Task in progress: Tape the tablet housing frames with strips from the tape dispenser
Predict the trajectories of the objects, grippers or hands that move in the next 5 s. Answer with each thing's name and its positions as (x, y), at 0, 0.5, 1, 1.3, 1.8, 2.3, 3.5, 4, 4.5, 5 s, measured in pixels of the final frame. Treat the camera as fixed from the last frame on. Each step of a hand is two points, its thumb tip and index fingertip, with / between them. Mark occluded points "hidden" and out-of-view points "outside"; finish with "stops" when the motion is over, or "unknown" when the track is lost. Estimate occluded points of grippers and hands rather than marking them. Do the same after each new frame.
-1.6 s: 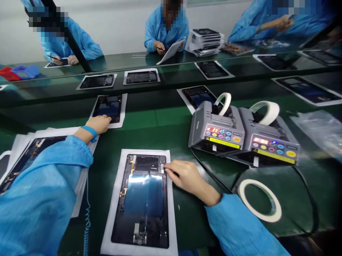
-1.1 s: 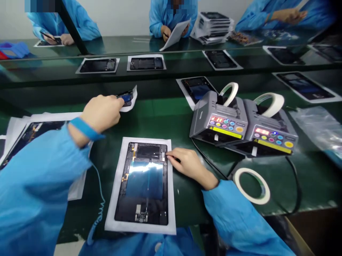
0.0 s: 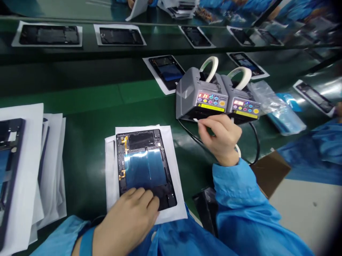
short white tape strip: (196, 120) (159, 136) (162, 136) (160, 136) (159, 137) (159, 137) (159, 139) (158, 141) (159, 139) (161, 137)
left hand: (155, 209)/(155, 208) (153, 146)/(154, 145) (155, 145)/(157, 143) (155, 143)/(156, 144) (155, 143)/(155, 145) (155, 142)/(155, 145) (156, 142)/(155, 145) (155, 146)/(154, 149) (155, 143)/(154, 144) (163, 136)/(160, 137)
right hand: (197, 123)/(194, 122) (164, 138)/(162, 136) (166, 137)/(163, 136) (164, 137)/(162, 136) (163, 137)/(161, 136) (163, 137)/(161, 138) (163, 147)/(159, 143) (161, 148)/(158, 144) (160, 149)/(157, 140) (243, 124)/(242, 119)

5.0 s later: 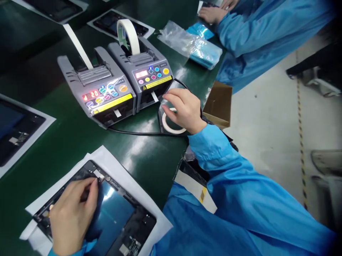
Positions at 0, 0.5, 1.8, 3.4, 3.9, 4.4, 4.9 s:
black tablet housing on white sheet: (13, 128) (13, 128) (13, 128) (109, 232) (119, 221) stops
long white tape strip: (155, 97) (148, 122) (54, 222) hidden hidden hidden hidden
short white tape strip: (118, 113) (118, 113) (118, 113) (118, 113) (118, 113) (119, 135) (109, 177)
left hand: (96, 182)/(96, 181) (96, 198)/(97, 195) (64, 243)/(64, 226) (68, 245)/(70, 229) outside/(40, 234) outside/(25, 245) (113, 188)/(108, 191)
right hand: (165, 107)/(162, 99) (154, 127)/(152, 125) (59, 219)/(63, 213) outside (139, 160)/(129, 156) (127, 139)/(125, 137) (115, 174)/(111, 173)

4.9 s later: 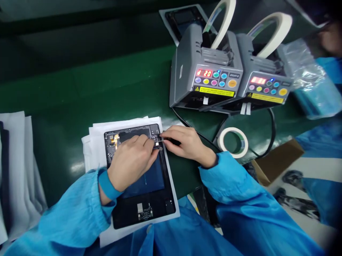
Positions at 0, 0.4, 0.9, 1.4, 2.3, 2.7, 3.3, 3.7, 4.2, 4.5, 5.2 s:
short white tape strip: (160, 139) (157, 144) (157, 150) (156, 144) (158, 141) (157, 137) stops
left hand: (157, 149)/(150, 149) (154, 144)/(154, 142) (153, 144)/(153, 144) stops
right hand: (165, 141)/(160, 138) (162, 146)/(156, 138) (162, 151)/(156, 141) (161, 152)/(155, 144) (162, 142)/(159, 136) (161, 139)/(159, 134) (160, 137)/(160, 134) (161, 137)/(159, 134) (161, 137)/(159, 134) stops

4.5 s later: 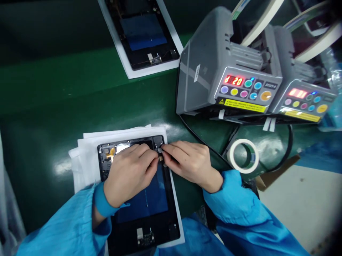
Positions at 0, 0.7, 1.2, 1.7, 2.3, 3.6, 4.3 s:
short white tape strip: (159, 150) (159, 150) (159, 151) (160, 151) (162, 151) (163, 152) (162, 162)
right hand: (165, 152)/(162, 148) (165, 154)/(162, 150) (165, 154)/(161, 150) (165, 154)/(161, 152) (166, 154)/(161, 152) (166, 158)/(163, 152) (163, 169)/(159, 151)

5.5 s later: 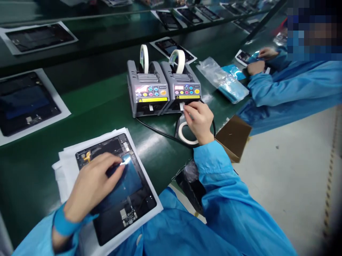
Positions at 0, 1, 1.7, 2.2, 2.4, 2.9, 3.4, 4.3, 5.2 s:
black tablet housing on white sheet: (24, 103) (24, 103) (24, 103) (24, 103) (24, 103) (19, 120) (58, 120) (123, 188) (123, 188)
long white tape strip: (183, 107) (96, 156) (98, 157) (102, 158) (103, 159) (103, 159) (103, 159) hidden hidden
short white tape strip: (151, 108) (151, 108) (151, 108) (151, 108) (151, 108) (151, 108) (151, 108) (151, 108) (129, 137)
left hand: (122, 166)/(121, 163) (88, 182)/(91, 164) (87, 183)/(88, 170) (89, 186)/(88, 170) (89, 186)/(90, 169) (92, 191)/(94, 185) (48, 190)/(67, 179) (76, 228)/(76, 212) (121, 156)/(123, 155)
right hand: (187, 110)/(185, 107) (90, 158)/(90, 155) (91, 163)/(93, 160) (99, 171)/(91, 167) (91, 172)/(90, 172) outside (43, 139)/(44, 138) (157, 118)/(155, 111) (133, 137)/(131, 138)

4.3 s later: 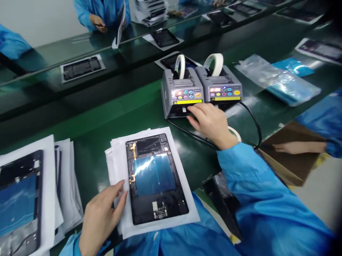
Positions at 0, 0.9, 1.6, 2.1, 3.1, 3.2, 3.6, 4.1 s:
short white tape strip: (184, 110) (163, 132) (165, 132) (166, 129) (163, 133) stops
left hand: (125, 195)/(124, 184) (156, 149)/(157, 148) (167, 146)/(162, 149) (170, 145)/(167, 150) (160, 146)/(160, 148) stops
right hand: (192, 117)/(189, 110) (167, 133)/(165, 134) (168, 131)/(166, 131) (170, 128)/(167, 129) (167, 133)/(166, 134) stops

